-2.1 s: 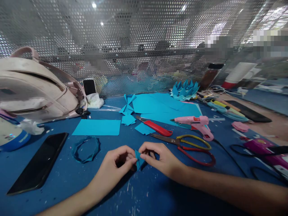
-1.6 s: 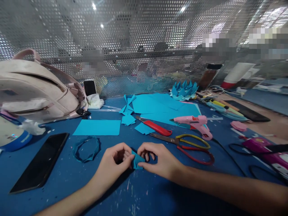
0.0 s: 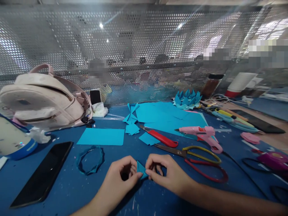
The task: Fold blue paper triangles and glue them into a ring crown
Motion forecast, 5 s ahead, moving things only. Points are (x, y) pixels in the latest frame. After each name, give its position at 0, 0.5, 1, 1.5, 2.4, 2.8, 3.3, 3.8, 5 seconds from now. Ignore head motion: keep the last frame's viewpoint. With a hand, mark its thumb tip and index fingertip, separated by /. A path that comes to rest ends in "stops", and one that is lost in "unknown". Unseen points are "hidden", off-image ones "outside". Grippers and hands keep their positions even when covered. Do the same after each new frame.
folded blue paper triangle: (141, 170) (142, 168) (142, 166) (144, 163) (148, 165) (144, 161) stops
blue paper ring: (90, 160) (90, 160) (90, 160) (101, 162) (145, 167) (141, 164) stops
left hand: (142, 172)/(136, 173) (143, 175)/(137, 175) (126, 163)/(126, 155) (98, 171)/(95, 170) (141, 171)/(141, 169) (139, 165)/(140, 166) (140, 166)/(139, 171) (140, 166)/(140, 175) (139, 165)/(140, 171)
right hand: (146, 172)/(148, 175) (143, 171)/(147, 174) (144, 167)/(147, 168) (145, 166)/(149, 165) (151, 166)/(150, 170) (150, 165)/(147, 163) (149, 168)/(145, 162) (149, 175)/(144, 163) (148, 172)/(144, 160)

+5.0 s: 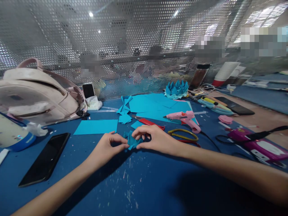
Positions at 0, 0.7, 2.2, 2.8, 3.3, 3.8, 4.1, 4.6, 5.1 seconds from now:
folded blue paper triangle: (132, 141) (130, 140) (137, 146) (133, 126) (119, 110) (117, 107) hidden hidden hidden
blue paper ring: (130, 142) (128, 142) (127, 142) (119, 145) (109, 147) stops
left hand: (129, 145)/(130, 148) (127, 143)/(126, 147) (131, 147)/(129, 152) (112, 142)/(113, 142) (97, 140)/(102, 140) (98, 141)/(104, 143) (99, 141)/(104, 144) stops
right hand: (136, 149)/(133, 140) (134, 144)/(136, 143) (132, 149)/(138, 152) (130, 132)/(132, 137) (117, 107)/(118, 107) (115, 104)/(116, 103) (123, 112)/(123, 111) (124, 119)/(124, 116) (127, 121)/(129, 117)

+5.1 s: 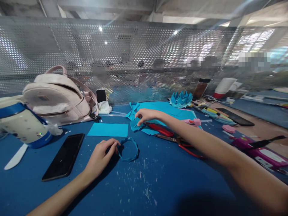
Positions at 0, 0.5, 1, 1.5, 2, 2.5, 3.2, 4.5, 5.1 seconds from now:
small blue paper squares: (136, 123) (146, 128) (147, 128) (134, 121) (131, 123) (129, 124) (129, 124) (113, 125) (115, 124)
small blue paper squares: (150, 131) (150, 131) (150, 132) (139, 127) (136, 129) (136, 129) (136, 129) hidden hidden
left hand: (118, 143)/(121, 147) (118, 143)/(121, 147) (118, 144)/(122, 148) (118, 143)/(121, 147) (118, 146)/(122, 149) (118, 146)/(122, 149) (119, 147)/(122, 151) (122, 154)/(126, 155) (123, 152)/(127, 153)
right hand: (138, 126)/(140, 122) (151, 132)/(145, 128) (151, 132)/(144, 128) (133, 123)/(133, 120) (129, 124)/(127, 122) (126, 124)/(125, 122) (129, 126)/(128, 124) (115, 126)/(108, 114) (223, 97)/(226, 116)

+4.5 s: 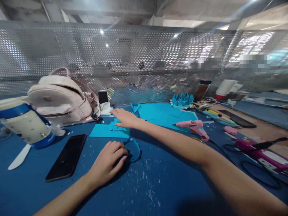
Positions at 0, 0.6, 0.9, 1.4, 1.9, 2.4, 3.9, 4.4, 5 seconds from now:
pink glue gun: (194, 126) (194, 126) (194, 126) (194, 126) (194, 126) (196, 126) hidden (229, 131) (229, 131)
stack of bright blue paper sheets: (166, 115) (166, 115) (166, 115) (166, 115) (166, 115) (166, 115) (166, 115) (170, 112) (170, 111)
left hand: (125, 155)/(129, 156) (126, 153)/(130, 154) (125, 153)/(130, 154) (125, 152)/(130, 153) (125, 152)/(130, 153) (125, 152)/(130, 153) (154, 133)/(155, 133) unknown
right hand: (117, 127)/(111, 115) (225, 99)/(229, 118) (191, 106)/(191, 107) (193, 107)/(195, 106) (192, 111)/(192, 111) (210, 125)/(201, 128) unknown

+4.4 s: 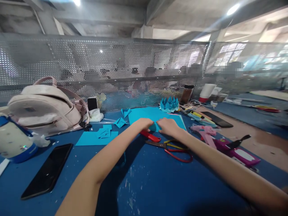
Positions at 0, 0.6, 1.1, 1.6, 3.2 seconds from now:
stack of bright blue paper sheets: (156, 116) (157, 115) (158, 116) (159, 116) (163, 117)
right hand: (159, 130)/(159, 126) (150, 130)/(149, 127) (147, 131)/(147, 127) (147, 123)/(147, 119) (144, 120)/(145, 117)

